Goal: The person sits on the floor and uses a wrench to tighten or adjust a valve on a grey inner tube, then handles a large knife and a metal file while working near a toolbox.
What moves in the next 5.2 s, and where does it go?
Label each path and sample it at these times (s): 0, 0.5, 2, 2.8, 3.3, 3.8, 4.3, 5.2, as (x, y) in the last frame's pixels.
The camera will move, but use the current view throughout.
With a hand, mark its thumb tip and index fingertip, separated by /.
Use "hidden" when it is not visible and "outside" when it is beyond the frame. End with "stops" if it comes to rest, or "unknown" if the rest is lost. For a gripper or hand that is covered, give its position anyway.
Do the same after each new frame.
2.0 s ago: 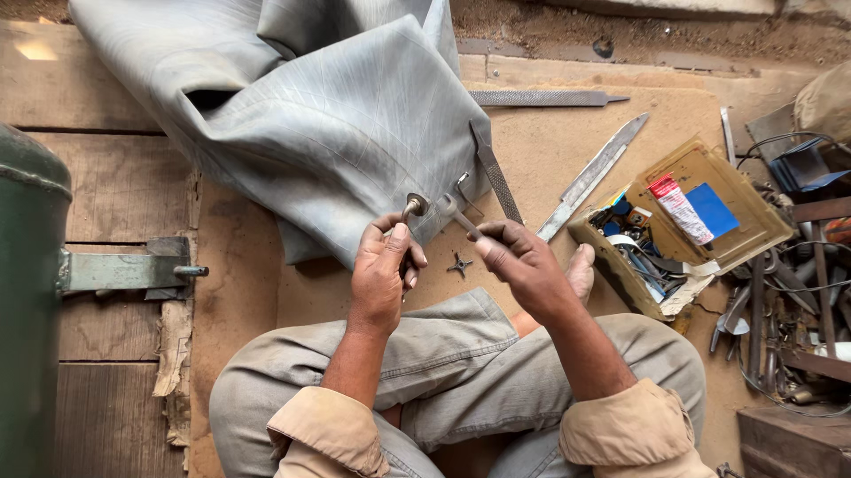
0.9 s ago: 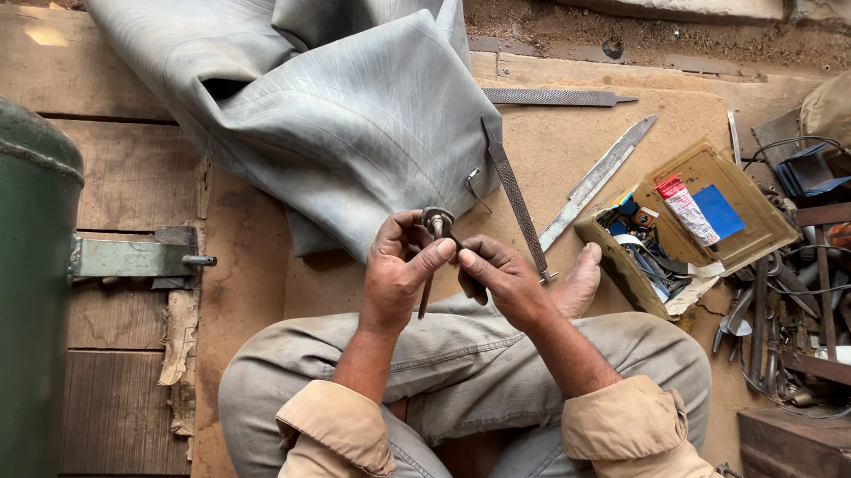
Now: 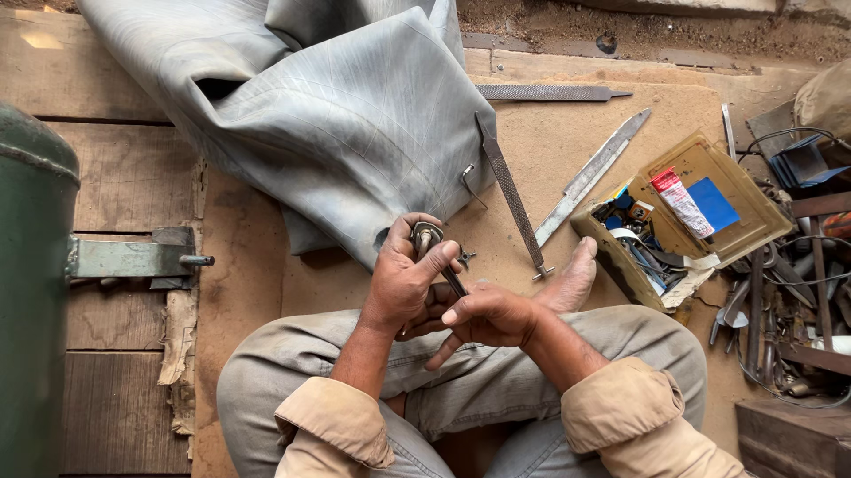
small open-ended wrench: (451, 278) (447, 275) (505, 239) (493, 256) (489, 249) (492, 242) (482, 238) (481, 247)
bent metal valve stem with round base: (422, 252) (424, 249) (436, 248) (445, 262) (437, 257) (439, 250) (430, 240) (428, 245)
left hand: (451, 245)/(441, 225) (447, 240)/(441, 232) (455, 256)/(446, 220) (463, 287)/(457, 258) (458, 264)/(442, 234) (451, 261)/(442, 246) (446, 244)/(419, 244) (444, 241)/(411, 259)
right hand: (448, 316)/(409, 307) (444, 304)/(430, 313) (520, 246)/(523, 236) (482, 265)/(505, 262) (475, 251)/(503, 251) (476, 253)/(504, 247) (466, 246)/(493, 249) (464, 248)/(487, 255)

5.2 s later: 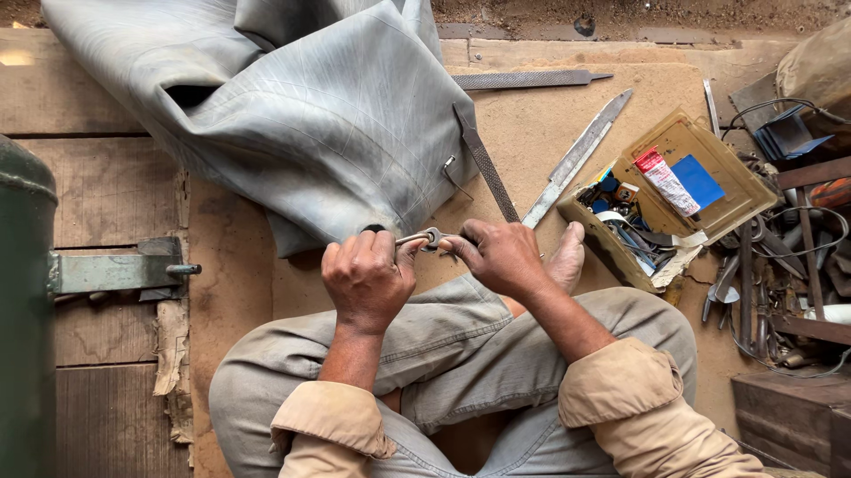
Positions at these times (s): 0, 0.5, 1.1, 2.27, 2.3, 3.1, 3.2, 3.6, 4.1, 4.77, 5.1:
small open-ended wrench: (459, 239) (450, 231) (449, 227) (457, 227) (458, 227) (449, 223) (449, 221) (467, 207) (459, 220) (461, 221) (459, 202)
bent metal valve stem with round base: (404, 240) (406, 234) (416, 240) (432, 241) (432, 241) (441, 234) (440, 234) (398, 215) (411, 218) (434, 230) (434, 213)
left hand: (420, 236)/(388, 256) (420, 228)/(391, 253) (431, 241)/(401, 257) (442, 247)/(420, 270) (441, 247)/(420, 271) (447, 241)/(454, 264) (445, 239)/(451, 264) (387, 218)/(415, 245) (401, 222)/(425, 251) (429, 232)/(437, 267) (429, 220)/(431, 253)
right hand: (441, 241)/(467, 247) (435, 233)/(456, 247) (445, 231)/(455, 242) (450, 226)/(468, 240) (449, 227)/(469, 241) (452, 224)/(435, 230) (451, 221)/(438, 233) (467, 208)/(465, 222) (453, 229)/(452, 215) (455, 220)/(458, 221) (450, 199)/(458, 214)

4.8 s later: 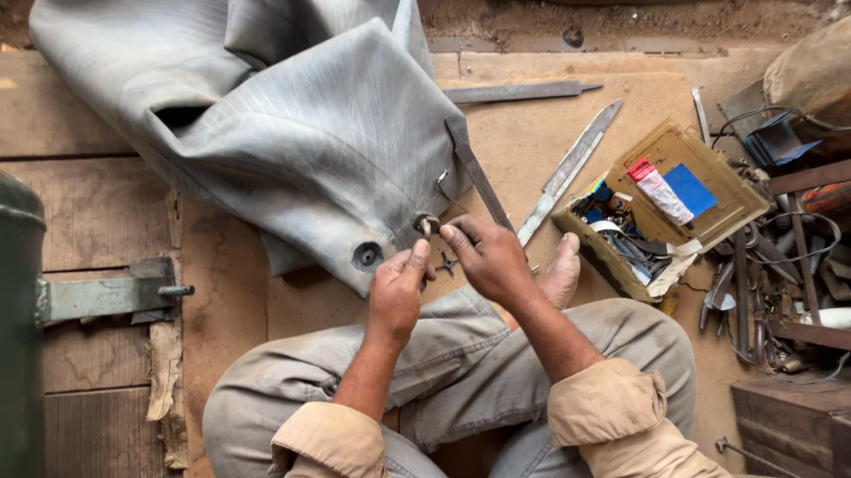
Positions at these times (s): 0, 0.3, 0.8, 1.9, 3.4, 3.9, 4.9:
small open-ended wrench: (452, 231) (450, 212) (451, 228) (462, 234) (463, 215) (445, 242) (457, 232)
bent metal valve stem with round base: (425, 240) (426, 224) (432, 239) (406, 231) (404, 234) (402, 232) (427, 246)
left hand: (421, 243)/(430, 277) (420, 231)/(424, 263) (425, 241)/(431, 280) (409, 237)/(424, 254) (394, 233)/(414, 248) (393, 234)/(414, 248) (418, 243)/(442, 284)
right hand: (446, 230)/(449, 230) (441, 209)/(449, 224) (445, 225)/(456, 240) (456, 244)/(463, 242) (463, 234)/(460, 226) (450, 249)/(451, 251) (443, 226)/(458, 234)

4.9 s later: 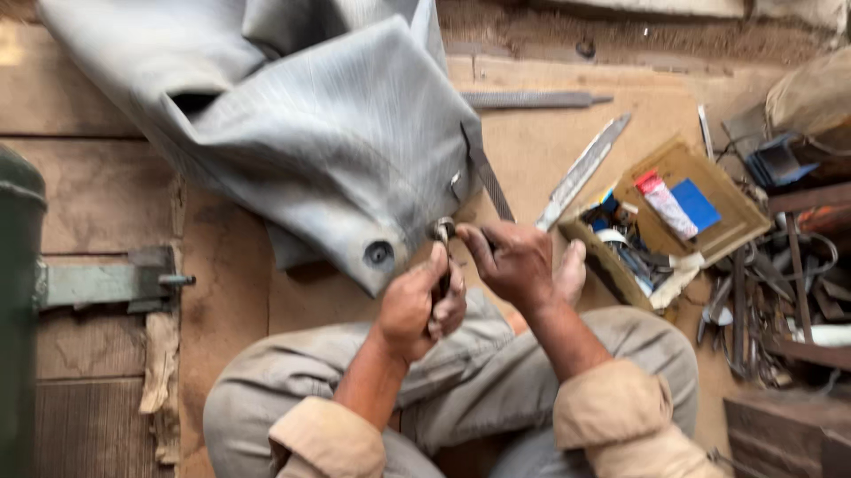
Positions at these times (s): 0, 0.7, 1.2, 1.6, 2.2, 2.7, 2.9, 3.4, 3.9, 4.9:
small open-ended wrench: (472, 234) (503, 261) (473, 225) (451, 256) (439, 254) (451, 251) (446, 248) (482, 232) (490, 214) (496, 216)
bent metal valve stem with round base: (443, 246) (473, 285) (429, 236) (423, 238) (427, 239) (429, 235) (424, 234) (448, 245) (453, 244) (453, 252)
left hand: (434, 242)/(456, 285) (476, 293)/(455, 324) (420, 234)/(438, 268) (412, 232)/(436, 268) (418, 237)/(442, 273) (431, 240)/(441, 271) (422, 236)/(435, 267) (445, 253)/(443, 271) (454, 250)/(456, 287) (455, 249)/(457, 285)
right hand: (459, 227)/(473, 236) (492, 268)/(526, 246) (476, 233)/(471, 242) (456, 257)/(455, 271) (445, 257)/(433, 265) (454, 247)/(450, 256) (443, 243)/(445, 255) (485, 231)/(487, 234) (537, 185)/(513, 193) (515, 191)/(518, 185)

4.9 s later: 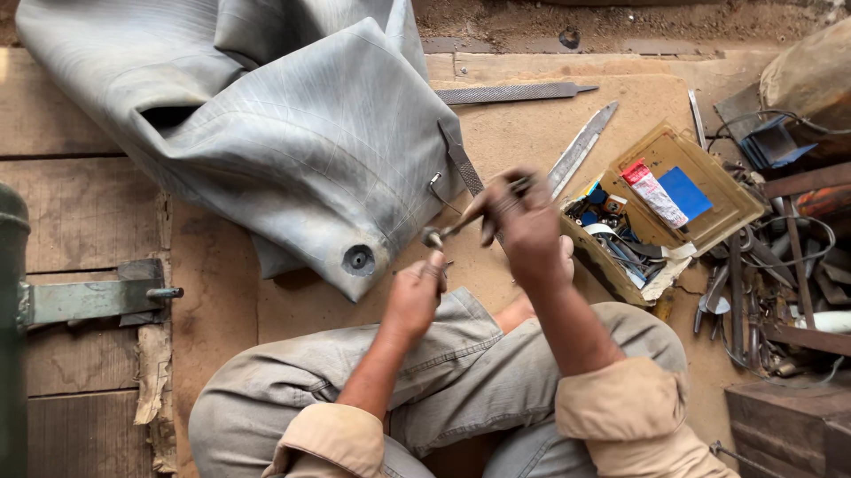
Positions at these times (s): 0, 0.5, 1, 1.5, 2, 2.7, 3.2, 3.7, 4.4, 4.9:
small open-ended wrench: (476, 215) (475, 215) (478, 218) (482, 214) (484, 207) (476, 215) (453, 229) (469, 202) (455, 209) (412, 252)
bent metal valve stem with round base: (437, 252) (427, 247) (443, 251) (451, 262) (428, 244) (437, 250) (439, 261) (427, 245) (411, 241) (423, 246)
left hand: (438, 250)/(443, 286) (420, 247)/(438, 282) (443, 253)/(446, 291) (450, 272)/(441, 287) (429, 246)/(433, 277) (437, 253)/(436, 286) (436, 268)/(431, 290) (428, 250)/(434, 277) (411, 247)/(416, 281) (445, 294)/(441, 303)
right hand: (493, 188)/(497, 182) (509, 190)/(490, 198) (504, 190)/(491, 200) (473, 204)/(472, 206) (510, 174)/(511, 177) (498, 188)/(497, 194) (434, 231)/(438, 215) (502, 174)/(487, 181) (490, 186)/(472, 194) (423, 271)/(423, 258)

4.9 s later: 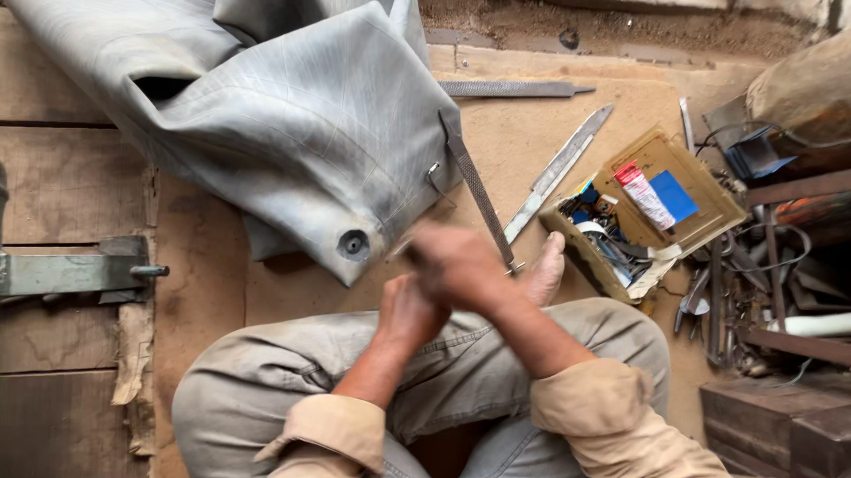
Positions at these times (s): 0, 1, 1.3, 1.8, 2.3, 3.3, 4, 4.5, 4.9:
small open-ended wrench: (412, 243) (483, 205) (414, 245) (483, 196) (444, 226) (477, 202) (480, 193) (471, 204) (472, 206)
bent metal valve stem with round base: (423, 237) (447, 246) (441, 242) (431, 233) (432, 253) (440, 236) (434, 238) stops
left hand: (443, 286)/(438, 295) (444, 254)/(438, 268) (422, 266)/(423, 281) (432, 238)/(433, 264) (435, 256)/(424, 272) (441, 242)/(444, 275) (436, 245)/(429, 262) (434, 240)/(442, 272) (430, 241)/(447, 268)
right hand: (422, 262)/(423, 249) (492, 179)/(489, 186) (418, 257)/(413, 244) (517, 171)/(498, 184) (429, 222)/(427, 224) (507, 179)/(486, 192) (518, 164)/(495, 176) (503, 178)/(480, 192) (506, 187)/(483, 198)

